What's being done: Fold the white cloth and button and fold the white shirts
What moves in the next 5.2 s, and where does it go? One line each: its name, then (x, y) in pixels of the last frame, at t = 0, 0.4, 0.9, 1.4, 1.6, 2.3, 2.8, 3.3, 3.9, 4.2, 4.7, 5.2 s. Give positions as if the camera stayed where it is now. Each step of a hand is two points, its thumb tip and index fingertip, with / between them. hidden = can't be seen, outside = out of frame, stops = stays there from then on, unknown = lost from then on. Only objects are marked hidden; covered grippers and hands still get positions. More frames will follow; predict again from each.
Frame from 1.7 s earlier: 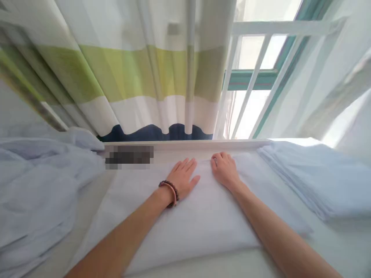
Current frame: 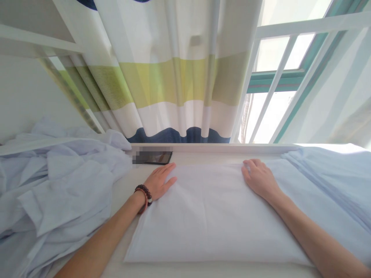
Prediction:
white cloth: (217, 208) (217, 208) (217, 208) (217, 208) (217, 208) (226, 201) (227, 201) (227, 201) (228, 203) stops
left hand: (176, 177)/(175, 166) (176, 177)/(176, 167) (177, 176)/(178, 164) (237, 252)/(241, 213) (232, 248)/(238, 211) (226, 237)/(235, 232) (227, 237)/(230, 225) (219, 229)/(223, 217) (206, 229)/(216, 214) (203, 231)/(211, 212) (209, 232)/(220, 213) (208, 231)/(223, 213)
right hand: (245, 167)/(244, 163) (197, 202)/(199, 182) (239, 191)/(236, 176) (247, 207)/(237, 191) (254, 209)/(244, 186) (249, 251)/(240, 239) (248, 240)/(238, 235) (246, 238)/(239, 238) stops

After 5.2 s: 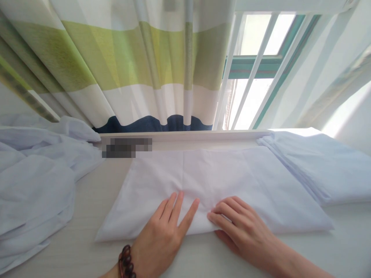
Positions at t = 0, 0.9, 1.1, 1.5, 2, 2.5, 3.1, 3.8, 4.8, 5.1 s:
white cloth: (205, 192) (210, 199) (209, 198) (206, 199) (204, 203) (206, 203) (202, 202) stops
left hand: (181, 221)/(198, 200) (185, 200)/(186, 178) (179, 190)/(180, 172) (169, 180)/(166, 163) (168, 182)/(161, 164) (134, 163)/(135, 161) (134, 160)/(135, 159) (138, 161)/(137, 155) (169, 180)/(170, 165) (163, 177)/(161, 161)
right hand: (215, 223)/(210, 223) (202, 243)/(208, 237) (191, 232)/(184, 197) (187, 212)/(188, 193) (221, 160)/(223, 152) (223, 160)/(220, 155) (223, 154)/(220, 154) (222, 155)/(219, 157) (188, 172)/(188, 159) (214, 162)/(216, 151)

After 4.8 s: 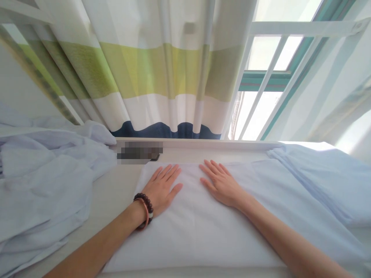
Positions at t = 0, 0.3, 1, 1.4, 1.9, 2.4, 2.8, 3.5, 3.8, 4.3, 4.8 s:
white cloth: (216, 212) (215, 211) (207, 205) stops
left hand: (182, 185)/(182, 171) (176, 181)/(174, 166) (179, 172)/(177, 161) (170, 178)/(164, 163) (192, 172)/(192, 161) (162, 176)/(164, 163) (162, 178)/(162, 164) (150, 179)/(153, 166) (199, 177)/(200, 164) (172, 176)/(172, 163) (164, 179)/(165, 166)
right hand: (201, 179)/(200, 165) (225, 170)/(226, 159) (210, 165)/(215, 155) (217, 164)/(220, 154) (231, 162)/(234, 153) (247, 161)/(249, 154) (247, 159)/(249, 153) (248, 162)/(251, 154) (218, 160)/(222, 149) (235, 159)/(238, 152) (266, 173)/(275, 168)

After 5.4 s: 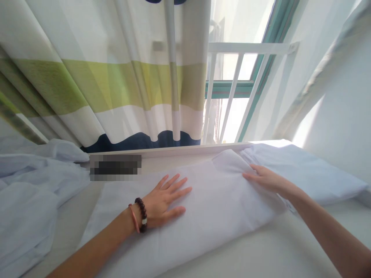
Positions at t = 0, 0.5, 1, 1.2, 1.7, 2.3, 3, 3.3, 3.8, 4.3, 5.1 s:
white cloth: (185, 210) (189, 203) (194, 203) (204, 203) (180, 213) (187, 200) (194, 196) stops
left hand: (184, 209)/(191, 190) (180, 213)/(184, 190) (171, 208)/(172, 185) (171, 209)/(172, 186) (143, 169)/(154, 184) (165, 179)/(160, 178) (166, 182)/(164, 172) (167, 183)/(164, 170) (158, 200)/(158, 194) (161, 198)/(161, 195) (159, 198)/(162, 191)
right hand: (243, 175)/(240, 172) (266, 176)/(255, 181) (252, 179)/(250, 173) (265, 173)/(261, 166) (166, 242)/(158, 221) (193, 231)/(171, 214) (202, 223)/(179, 211) (181, 239)/(166, 227) (184, 236)/(170, 236) (180, 238)/(170, 241) (175, 247)/(165, 243)

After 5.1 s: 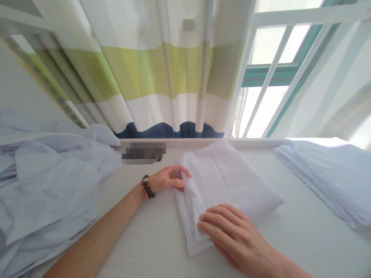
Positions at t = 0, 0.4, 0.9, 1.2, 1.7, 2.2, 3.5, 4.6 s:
white cloth: (224, 187) (223, 188) (222, 188) (219, 188) (217, 188) (218, 189) (214, 200) (215, 200)
left hand: (189, 185)/(190, 179) (189, 182)/(188, 186) (188, 165)/(181, 154) (184, 165)/(181, 155) (180, 166)/(179, 156) (190, 172)/(195, 162) (195, 192)/(181, 170) (198, 154)/(194, 151)
right hand: (211, 236)/(200, 230) (213, 240)/(201, 231) (215, 256)/(196, 239) (209, 260)/(191, 245) (206, 261)/(189, 244) (206, 260)/(190, 245) (266, 195)/(253, 186) unknown

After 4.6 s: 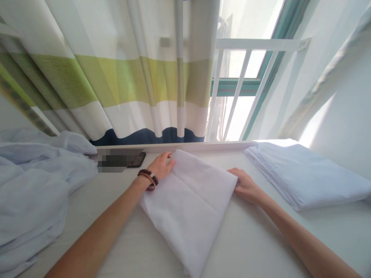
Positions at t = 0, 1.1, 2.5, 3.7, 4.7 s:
white cloth: (190, 202) (206, 219) (207, 220) (210, 219) (205, 195)
left hand: (174, 160)/(172, 157) (178, 171)/(182, 166) unknown

